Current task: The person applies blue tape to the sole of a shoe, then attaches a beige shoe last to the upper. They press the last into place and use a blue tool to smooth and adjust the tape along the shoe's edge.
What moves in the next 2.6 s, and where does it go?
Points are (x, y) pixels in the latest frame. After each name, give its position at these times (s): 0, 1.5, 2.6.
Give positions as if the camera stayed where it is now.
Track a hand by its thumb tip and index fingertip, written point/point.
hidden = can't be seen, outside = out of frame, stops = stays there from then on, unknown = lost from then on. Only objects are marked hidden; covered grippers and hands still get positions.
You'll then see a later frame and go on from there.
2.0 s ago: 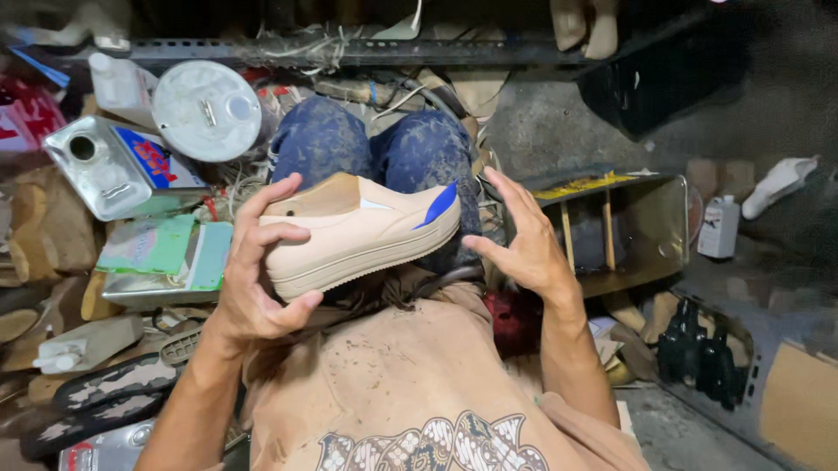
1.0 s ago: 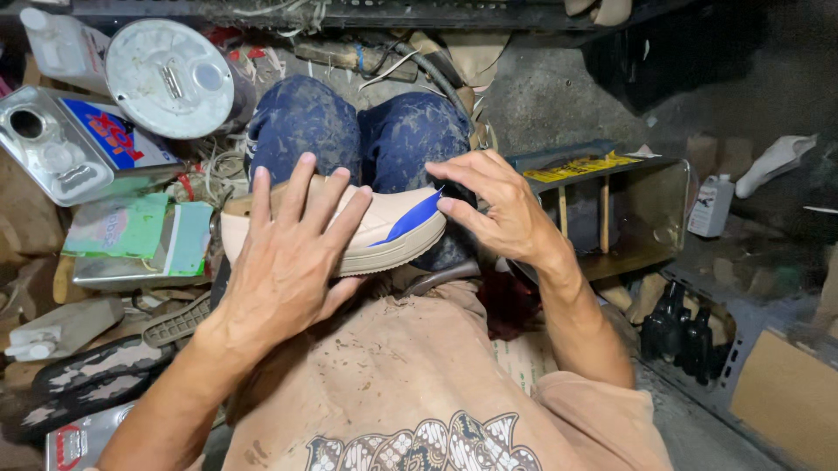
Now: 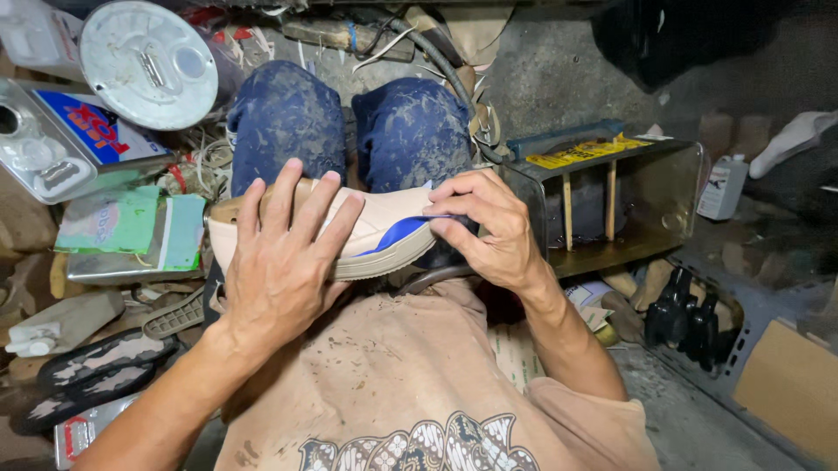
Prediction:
beige slip-on shoe on a wooden last: (327, 233) (330, 233) (340, 221)
blue tape strip: (403, 230) (411, 227) (415, 206)
left hand: (353, 271)/(359, 207) (354, 288)/(365, 199) (366, 270)/(378, 186)
right hand: (428, 237)/(426, 216) (439, 223)/(431, 207) (462, 190)/(450, 160)

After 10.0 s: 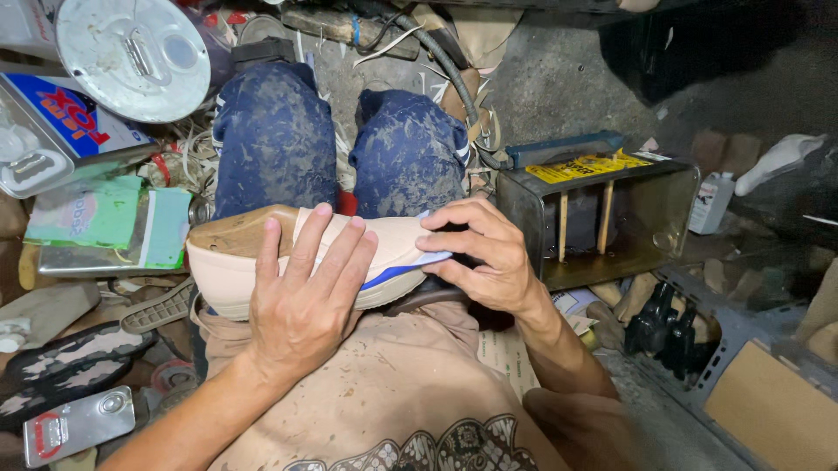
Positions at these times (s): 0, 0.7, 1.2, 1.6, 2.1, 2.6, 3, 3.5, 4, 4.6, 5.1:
beige slip-on shoe on a wooden last: (312, 262) (322, 262) (320, 270) (320, 260) (298, 271) (295, 287) (295, 285) (373, 278) (362, 279) (355, 251) (344, 247)
blue tape strip: (399, 270) (390, 251) (405, 261) (403, 258) (371, 281) (356, 293) (342, 313) (439, 265) (427, 263) (421, 215) (418, 282)
left hand: (358, 276)/(374, 244) (381, 282)/(371, 226) (378, 291)/(376, 238) (370, 292)/(381, 236) (289, 318)/(265, 242) (272, 309)/(279, 242) (292, 288)/(319, 244) (385, 328)/(329, 247) (400, 283)/(402, 178) (413, 260)/(407, 164) (393, 246)/(387, 162)
right hand: (431, 267)/(424, 248) (417, 245)/(410, 237) (431, 270)/(424, 229) (431, 261)/(425, 256) (383, 291)/(392, 268) (360, 303)/(380, 271) (366, 316)/(385, 312) (463, 260)/(468, 258) (437, 230)/(446, 249) (405, 220)/(436, 230) (422, 302)/(451, 319)

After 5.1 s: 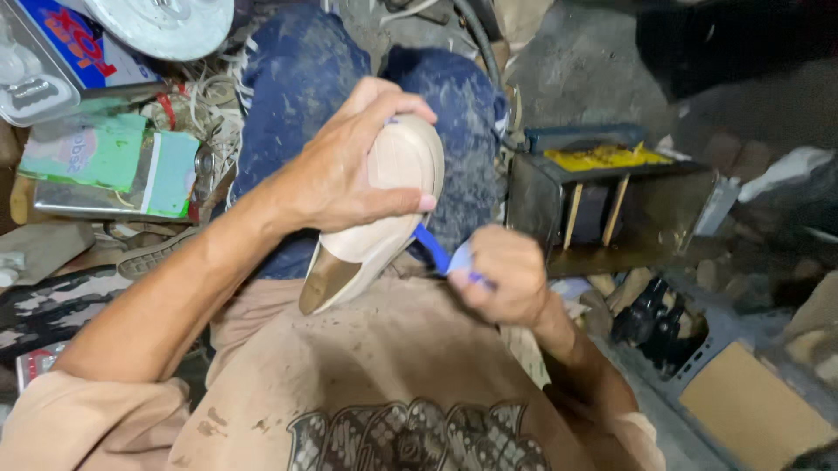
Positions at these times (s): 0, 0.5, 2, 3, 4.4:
beige slip-on shoe on a wooden last: (377, 216) (373, 224) (384, 215) (360, 263) (404, 345)
blue tape strip: (448, 258) (459, 217) (434, 260) outside hidden
left hand: (428, 218)/(429, 130) (361, 269)/(337, 188) (396, 268)/(342, 190) (332, 287)/(334, 209) (399, 329)/(397, 277)
right hand: (453, 278)/(478, 297) (483, 227)/(459, 204) (423, 288)/(448, 279) outside (435, 402)/(440, 390)

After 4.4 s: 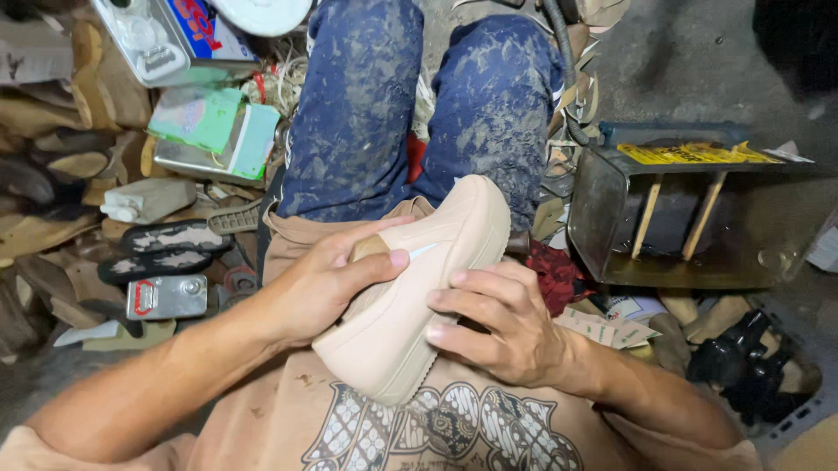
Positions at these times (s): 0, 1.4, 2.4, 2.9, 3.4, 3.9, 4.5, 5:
beige slip-on shoe on a wooden last: (416, 288) (416, 236) (376, 337) (381, 339) (456, 241) (408, 254) (349, 247) (344, 232)
blue tape strip: hidden hidden hidden hidden (535, 275) (449, 315) (316, 298) (272, 274)
left hand: (412, 270)/(424, 228) (367, 269)/(383, 180) (371, 324)/(421, 297) (371, 318)/(421, 293) (463, 332)/(468, 214) (392, 327)/(323, 280) (351, 305)/(309, 273) (349, 303)/(288, 254)
right hand: (439, 351)/(442, 334) (491, 302)/(575, 160) (449, 390)/(467, 366) (467, 382)/(467, 265) (486, 312)/(593, 227) (425, 349)/(496, 254) (434, 250)/(433, 215) (387, 282)/(392, 233)

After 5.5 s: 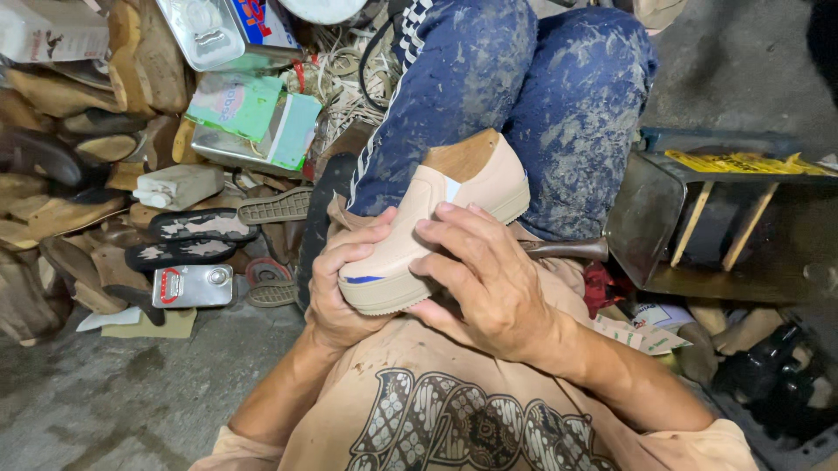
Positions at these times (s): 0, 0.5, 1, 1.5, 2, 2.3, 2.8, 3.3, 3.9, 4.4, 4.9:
beige slip-on shoe on a wooden last: (432, 222) (430, 223) (416, 230) (422, 205) (417, 207) (425, 211) (435, 240) (436, 231) (438, 232) (398, 188) (425, 207)
blue tape strip: (364, 279) (365, 278) (346, 269) (314, 226) (308, 226) (318, 234) (415, 273) hidden hidden (525, 159) (370, 224)
left hand: (425, 310)/(370, 259) (417, 313)/(374, 258) (394, 313)/(368, 244) (347, 275)/(340, 216) (338, 272)/(332, 216) (355, 285)/(342, 224) (461, 314)/(376, 198) (473, 300)/(426, 176) (480, 311)/(448, 171) (349, 201)/(343, 102) (378, 265)/(365, 171)
right hand: (409, 311)/(417, 268) (405, 312)/(419, 264) (426, 300)/(437, 199) (505, 242)/(541, 160) (518, 236)/(559, 161) (546, 228)/(582, 170) (445, 288)/(432, 245) (461, 271)/(460, 267) (437, 282)/(482, 252) (596, 159)/(600, 158) (422, 227)/(424, 219)

